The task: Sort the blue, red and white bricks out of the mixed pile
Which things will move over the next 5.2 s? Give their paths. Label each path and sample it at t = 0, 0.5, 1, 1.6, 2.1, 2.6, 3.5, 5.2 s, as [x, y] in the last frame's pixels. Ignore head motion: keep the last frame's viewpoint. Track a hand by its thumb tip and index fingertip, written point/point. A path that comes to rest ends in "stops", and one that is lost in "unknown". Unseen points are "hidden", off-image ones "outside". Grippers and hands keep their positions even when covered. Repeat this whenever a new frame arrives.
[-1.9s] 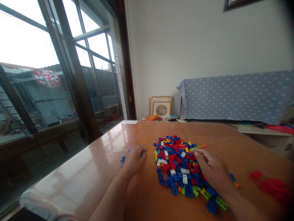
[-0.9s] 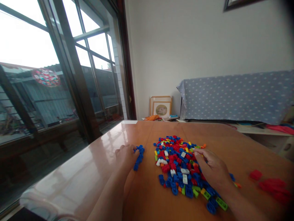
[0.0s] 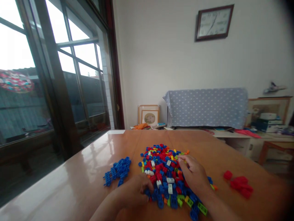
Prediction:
blue brick: [148, 192] [145, 190] [136, 175] hidden hidden hidden hidden hidden
left hand: [144, 202]/[153, 198] [143, 197]/[152, 198] [134, 181]/[140, 176] [119, 161]/[118, 159] [133, 167]/[139, 165] [134, 171]/[142, 165] [141, 167]/[145, 161] [154, 162]/[152, 159]

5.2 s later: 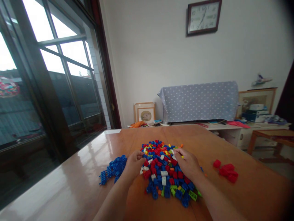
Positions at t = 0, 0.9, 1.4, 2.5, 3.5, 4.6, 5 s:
left hand: [147, 158]/[146, 155] [133, 155]/[132, 154] [138, 155]/[138, 156] [152, 170]/[159, 165] [150, 165]/[154, 162] [148, 171]/[150, 169] [148, 170]/[151, 169]
right hand: [176, 152]/[173, 153] [175, 153]/[172, 153] [176, 153]/[174, 152] [160, 171]/[161, 170] [155, 174]/[161, 174] [158, 173]/[159, 173] [168, 170]/[169, 170]

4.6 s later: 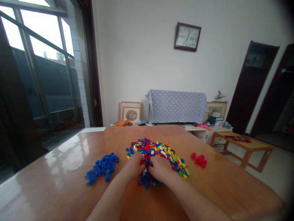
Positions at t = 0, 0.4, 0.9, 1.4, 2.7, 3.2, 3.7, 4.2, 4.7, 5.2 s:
red brick: hidden [143, 162] [148, 158] [151, 159] [168, 152] [168, 153] [170, 153] [173, 152] [188, 151] hidden
left hand: [142, 166]/[144, 163] [142, 165]/[144, 163] [149, 160]/[150, 158] [153, 161]/[155, 159] [170, 153]/[171, 151] [171, 154]/[171, 152] [172, 154]/[173, 153] [175, 155]/[177, 151] [174, 154]/[174, 154] [173, 155]/[172, 148]
right hand: [151, 166]/[152, 166] [160, 162]/[160, 163] [201, 165]/[200, 168] [197, 161]/[200, 155] [183, 143]/[180, 140] [187, 143]/[188, 143] [186, 143]/[186, 145] [176, 154]/[175, 152] [189, 154]/[190, 151] [189, 150]/[190, 149]

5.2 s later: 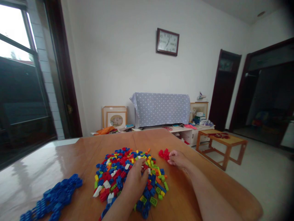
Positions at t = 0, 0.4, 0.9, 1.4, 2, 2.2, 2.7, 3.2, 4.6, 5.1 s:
red brick: hidden hidden hidden hidden hidden [150, 169] [162, 159] [168, 162] hidden hidden
red brick: hidden hidden hidden hidden hidden hidden [137, 167] [137, 165] [152, 169] [169, 164]
left hand: [148, 170]/[147, 162] [148, 172]/[150, 168] [146, 168]/[145, 158] [133, 160]/[133, 156] [139, 174]/[143, 166] [138, 175]/[142, 167] [137, 170]/[140, 164] [137, 168]/[138, 165] [150, 174]/[148, 158] [133, 163]/[133, 158]
right hand: [170, 158]/[170, 157] [157, 161]/[158, 161] [164, 160]/[166, 161] [169, 158]/[171, 160] [154, 166]/[155, 167] [149, 174]/[148, 172] [163, 162]/[164, 162] [169, 158]/[168, 158] [152, 167]/[153, 165] [169, 160]/[169, 160]

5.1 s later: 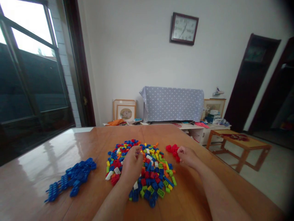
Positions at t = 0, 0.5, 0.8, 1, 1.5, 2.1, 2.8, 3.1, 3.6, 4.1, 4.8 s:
red brick: hidden [153, 175] [150, 175] [155, 166] [178, 155] hidden hidden hidden hidden hidden hidden
red brick: hidden [147, 176] [145, 172] [146, 173] [145, 169] hidden hidden hidden hidden hidden hidden
left hand: [142, 154]/[141, 149] [138, 161]/[141, 160] [143, 176]/[148, 170] [143, 179]/[149, 173] [142, 173]/[147, 171] [142, 167]/[145, 166] [138, 160]/[141, 157] [144, 166]/[139, 153] [142, 168]/[147, 163] [133, 159]/[138, 155] [136, 163]/[141, 159]
right hand: [178, 155]/[177, 155] [170, 156]/[170, 156] [155, 177]/[155, 170] [158, 168]/[158, 167] [179, 160]/[181, 158] [179, 153]/[179, 154] [164, 157]/[161, 154] [153, 170]/[149, 159] [156, 164]/[152, 161] [154, 160]/[152, 155] [151, 167]/[150, 164]

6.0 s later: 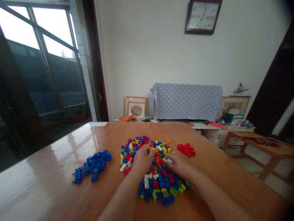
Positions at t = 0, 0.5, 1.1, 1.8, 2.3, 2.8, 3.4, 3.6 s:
white brick: [169, 161] [170, 158] [170, 162] [173, 155] [181, 156] [167, 154] hidden hidden
white brick: hidden hidden [164, 154] [170, 152] [174, 149] [161, 145] [161, 149] [161, 149]
left hand: [153, 150]/[152, 155] [156, 152]/[155, 156] [163, 154]/[162, 157] [152, 144]/[154, 147] [132, 143]/[133, 146] [130, 165]/[125, 165] [130, 159]/[129, 160] [132, 157]/[132, 158]
right hand: [167, 162]/[168, 162] [167, 160]/[167, 159] [165, 156]/[166, 156] [170, 153]/[166, 152] [173, 150]/[173, 150] [161, 145]/[161, 147] [156, 152]/[158, 146] [159, 153]/[159, 146]

